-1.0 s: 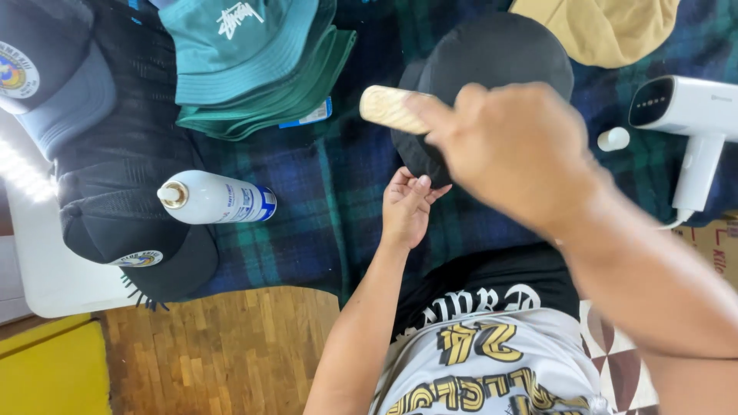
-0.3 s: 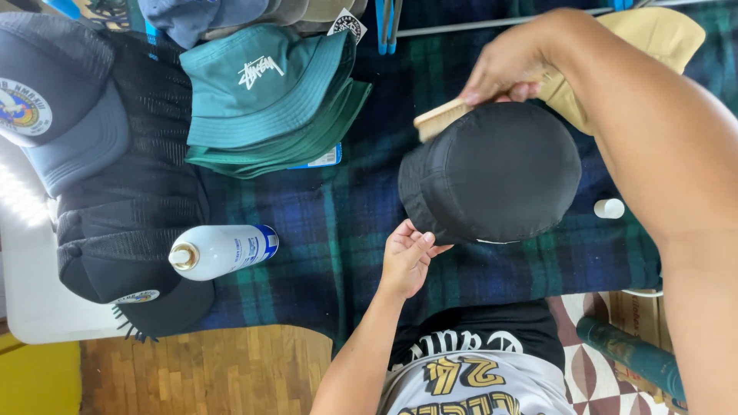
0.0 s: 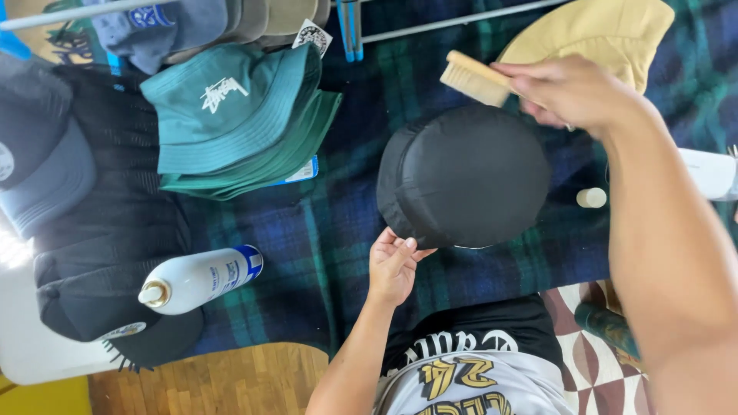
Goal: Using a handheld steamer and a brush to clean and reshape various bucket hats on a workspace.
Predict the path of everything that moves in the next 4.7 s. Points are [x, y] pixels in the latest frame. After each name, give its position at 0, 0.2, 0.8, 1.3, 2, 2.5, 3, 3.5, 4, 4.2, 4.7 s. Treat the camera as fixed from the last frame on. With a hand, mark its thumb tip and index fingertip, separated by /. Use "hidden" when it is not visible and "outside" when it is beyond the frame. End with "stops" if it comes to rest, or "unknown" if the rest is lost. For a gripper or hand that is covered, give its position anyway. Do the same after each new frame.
wooden bristle brush: [482, 78] [527, 121] [553, 206] [576, 193] [543, 210] [570, 202] [565, 211] [502, 255] [528, 195] [553, 121] [547, 160]
left hand: [414, 238]/[411, 230] [413, 241]/[409, 229] [419, 241]/[402, 227] [422, 240]/[406, 230] [431, 248]/[416, 234] [430, 246]/[414, 230] [428, 245]/[415, 229] [427, 246]/[413, 233] [430, 247]/[417, 231] [430, 247]/[420, 228] [424, 246]/[413, 235]
right hand: [518, 85]/[496, 72] [539, 145]/[526, 154] [547, 232]/[557, 207] [571, 218]/[582, 190] [549, 241]/[545, 213] [558, 232]/[572, 202] [550, 239]/[572, 206] [506, 278]/[503, 257] [550, 215]/[557, 228] [573, 149]/[565, 116] [554, 206]/[555, 156]

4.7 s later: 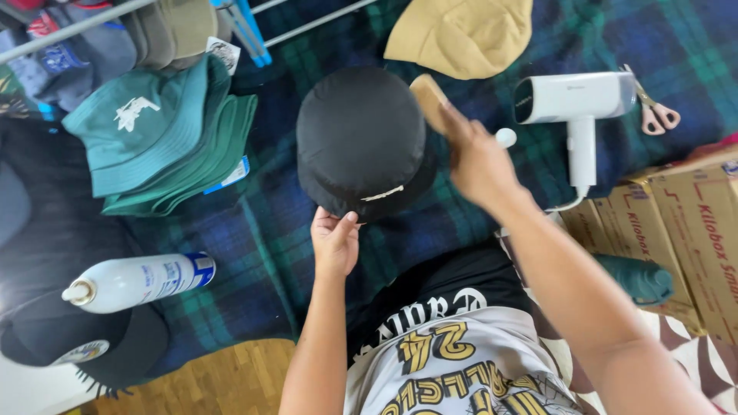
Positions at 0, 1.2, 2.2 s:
wooden bristle brush: [432, 106] [449, 155] [449, 155]
white handheld steamer: [578, 108] [541, 173] [489, 181]
left hand: [354, 214]/[342, 206] [357, 213]/[344, 202] [341, 192]/[302, 157]
right hand: [461, 150]/[446, 104] [504, 213]/[510, 204] [454, 216]/[462, 203]

